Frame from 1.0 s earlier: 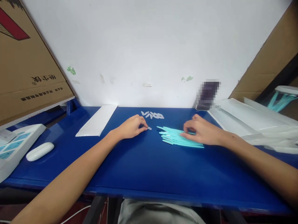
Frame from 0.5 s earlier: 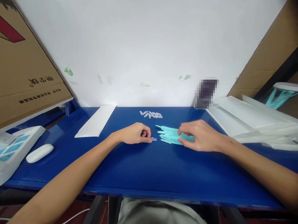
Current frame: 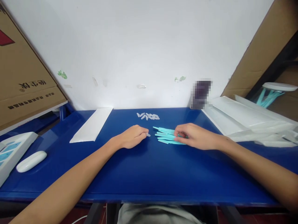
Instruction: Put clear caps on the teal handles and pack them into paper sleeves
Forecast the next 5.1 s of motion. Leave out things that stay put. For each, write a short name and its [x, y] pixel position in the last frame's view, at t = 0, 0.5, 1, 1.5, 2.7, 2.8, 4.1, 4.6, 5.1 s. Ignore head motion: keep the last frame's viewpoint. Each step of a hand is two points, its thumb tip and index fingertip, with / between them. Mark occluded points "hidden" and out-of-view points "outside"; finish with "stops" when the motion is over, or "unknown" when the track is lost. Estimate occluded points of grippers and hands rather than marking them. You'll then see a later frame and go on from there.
teal handle: [168, 130] [169, 129] [169, 127] [171, 129] [166, 145] stops
teal handle: hidden hidden hidden hidden hidden hidden [167, 134] [167, 134] [169, 142]
clear cap: [148, 135] [148, 130] [152, 126] [153, 128] [148, 143] [149, 143] [147, 144] stops
clear cap: hidden hidden hidden hidden hidden hidden [149, 133] [151, 131] [154, 137]
left hand: [147, 133]/[140, 138] [148, 130]/[141, 135] [150, 129]/[144, 135] [151, 130]/[145, 136] [148, 144]/[139, 144] [148, 138]/[140, 141] [149, 135]/[146, 135] [151, 133]/[148, 133] [153, 136]/[150, 137]
right hand: [175, 139]/[180, 141] [177, 130]/[176, 132] [175, 128]/[170, 128] [175, 128]/[174, 131] [178, 138]/[179, 139] [180, 140]/[180, 139] [174, 131]/[171, 131] [175, 131]/[171, 131] [180, 135]/[181, 136]

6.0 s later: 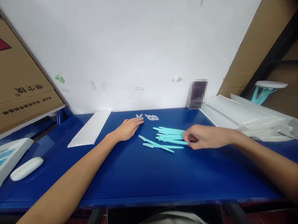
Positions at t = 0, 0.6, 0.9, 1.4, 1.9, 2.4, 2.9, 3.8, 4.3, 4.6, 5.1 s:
teal handle: [176, 141] [167, 124] [166, 125] [166, 125] [167, 132] [160, 144] [160, 144] [160, 144] [160, 144] [160, 144] hidden
teal handle: hidden hidden hidden hidden hidden [173, 137] [171, 135] [167, 127] [165, 126] [168, 131] [156, 139]
clear cap: hidden [139, 127] [144, 125] [146, 123] [153, 132] [146, 136] [146, 136] [146, 136] [146, 136] hidden hidden
clear cap: hidden hidden hidden hidden [137, 117] [137, 118] [137, 119] [148, 126] [149, 126] [154, 130] [141, 133]
left hand: [139, 126]/[144, 122] [141, 127]/[137, 128] [144, 126]/[143, 127] [144, 124]/[145, 125] [152, 132]/[152, 133] [143, 123]/[146, 121] [136, 124]/[142, 119] [145, 126]/[146, 127] [146, 126]/[147, 127] [153, 130]/[154, 133] [138, 122]/[142, 118]
right hand: [192, 146]/[196, 147] [178, 129]/[178, 132] [177, 128]/[176, 129] [178, 127]/[176, 129] [177, 133]/[176, 136] [184, 138]/[186, 138] [181, 134]/[184, 137] [178, 127]/[179, 128] [178, 127]/[179, 128] [173, 133]/[176, 134] [181, 138]/[183, 139]

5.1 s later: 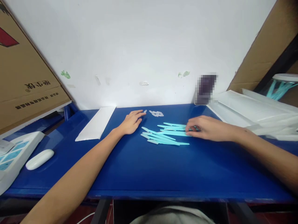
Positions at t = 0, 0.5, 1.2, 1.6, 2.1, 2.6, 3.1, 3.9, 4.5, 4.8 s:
teal handle: [176, 133] [176, 133] [172, 122] [173, 118] [172, 120] [170, 121] [164, 134] stops
teal handle: hidden hidden hidden hidden hidden hidden hidden [179, 126] [178, 116] [175, 115]
clear cap: [145, 111] [144, 114] [144, 118] [150, 118] [154, 119] [155, 120] [150, 128] hidden hidden hidden
clear cap: hidden hidden hidden hidden hidden hidden hidden hidden [146, 119] [154, 117]
left hand: [142, 118]/[146, 113] [142, 120]/[149, 113] [143, 119]/[143, 117] [149, 119]/[148, 120] [152, 120]/[152, 121] [153, 120]/[154, 122] [150, 123]/[152, 126] [145, 119]/[151, 120] [143, 119]/[144, 120] [152, 119]/[153, 118]
right hand: [187, 135]/[188, 136] [186, 138]/[191, 139] [186, 125]/[190, 130] [187, 122]/[189, 126] [187, 121]/[186, 123] [186, 123]/[184, 123] [186, 130]/[186, 128] [184, 126]/[186, 127] [186, 116]/[186, 119] [185, 119]/[181, 117]

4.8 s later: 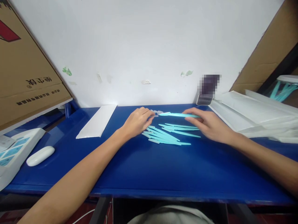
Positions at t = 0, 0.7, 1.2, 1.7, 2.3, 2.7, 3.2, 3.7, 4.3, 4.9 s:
teal handle: [177, 114] [176, 122] [163, 131] hidden hidden hidden hidden hidden hidden hidden
teal handle: hidden hidden [180, 126] [181, 118] [177, 118] [176, 118] [174, 119] [163, 123] stops
teal handle: hidden hidden hidden hidden hidden hidden hidden [180, 129] [178, 120] [177, 113]
clear cap: [156, 116] [162, 122] [150, 123] hidden hidden hidden hidden hidden hidden hidden
clear cap: hidden hidden hidden [153, 115] [159, 117] [159, 117] [162, 115] [151, 118] stops
left hand: [153, 118]/[155, 117] [160, 122]/[161, 122] [148, 116]/[152, 116] [151, 115]/[151, 116] [157, 115]/[156, 118] [157, 115]/[157, 119] [161, 111]/[162, 114] [149, 111]/[151, 110] [144, 113]/[150, 114] [151, 112]/[152, 113]
right hand: [187, 119]/[182, 117] [182, 125]/[177, 122] [188, 129]/[190, 129] [187, 122]/[193, 127] [187, 120]/[185, 122] [186, 119]/[186, 121] [182, 121]/[183, 124] [193, 137]/[194, 138] [190, 124]/[192, 125] [189, 116]/[188, 117]

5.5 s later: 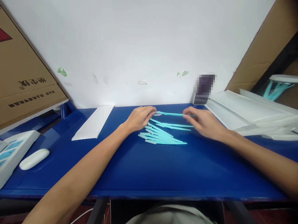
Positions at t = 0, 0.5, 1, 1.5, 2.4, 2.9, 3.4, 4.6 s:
teal handle: [173, 114] [173, 113] [172, 116] [171, 122] hidden hidden hidden hidden
teal handle: [177, 128] [177, 128] [177, 128] [177, 128] [180, 129] [176, 112] [173, 115] [167, 125]
left hand: [154, 113]/[156, 113] [154, 113]/[156, 113] [156, 114]/[158, 115] [158, 116]/[160, 118] [154, 118]/[157, 119] [153, 111]/[154, 110] [154, 112]/[154, 112] [156, 115]/[160, 113]
right hand: [185, 116]/[184, 117] [184, 116]/[184, 117] [184, 117]/[183, 118] [180, 123]/[178, 126] [195, 135]/[200, 136] [187, 118]/[190, 120] [186, 118]/[186, 120] [189, 123]/[193, 126]

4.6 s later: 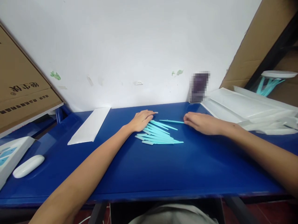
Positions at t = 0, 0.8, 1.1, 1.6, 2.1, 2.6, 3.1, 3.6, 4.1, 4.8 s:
teal handle: [175, 121] [177, 116] [171, 111] [168, 114] [163, 122] hidden hidden hidden hidden hidden
clear cap: [155, 113] [140, 115] [145, 112] [150, 113] [150, 120] hidden hidden hidden hidden hidden
bunch of capped teal handles: hidden hidden hidden hidden [160, 133] [157, 134] [147, 125] [154, 107] [157, 110] [157, 113]
left hand: [153, 115]/[157, 113] [140, 116]/[138, 117] [143, 113]/[141, 114] [147, 114]/[146, 115] [151, 115]/[153, 112] [152, 148]/[153, 122] [148, 129]/[146, 128] [165, 99]/[168, 80] [173, 71]/[178, 82] [164, 88]/[169, 78]
right hand: [184, 122]/[189, 125] [185, 119]/[182, 118] [181, 115]/[177, 113] [181, 116]/[176, 115] [172, 124]/[168, 125] [163, 146]/[160, 129] [150, 127]/[150, 126] [146, 111]/[153, 117] [142, 112]/[151, 116] [142, 116]/[151, 119]

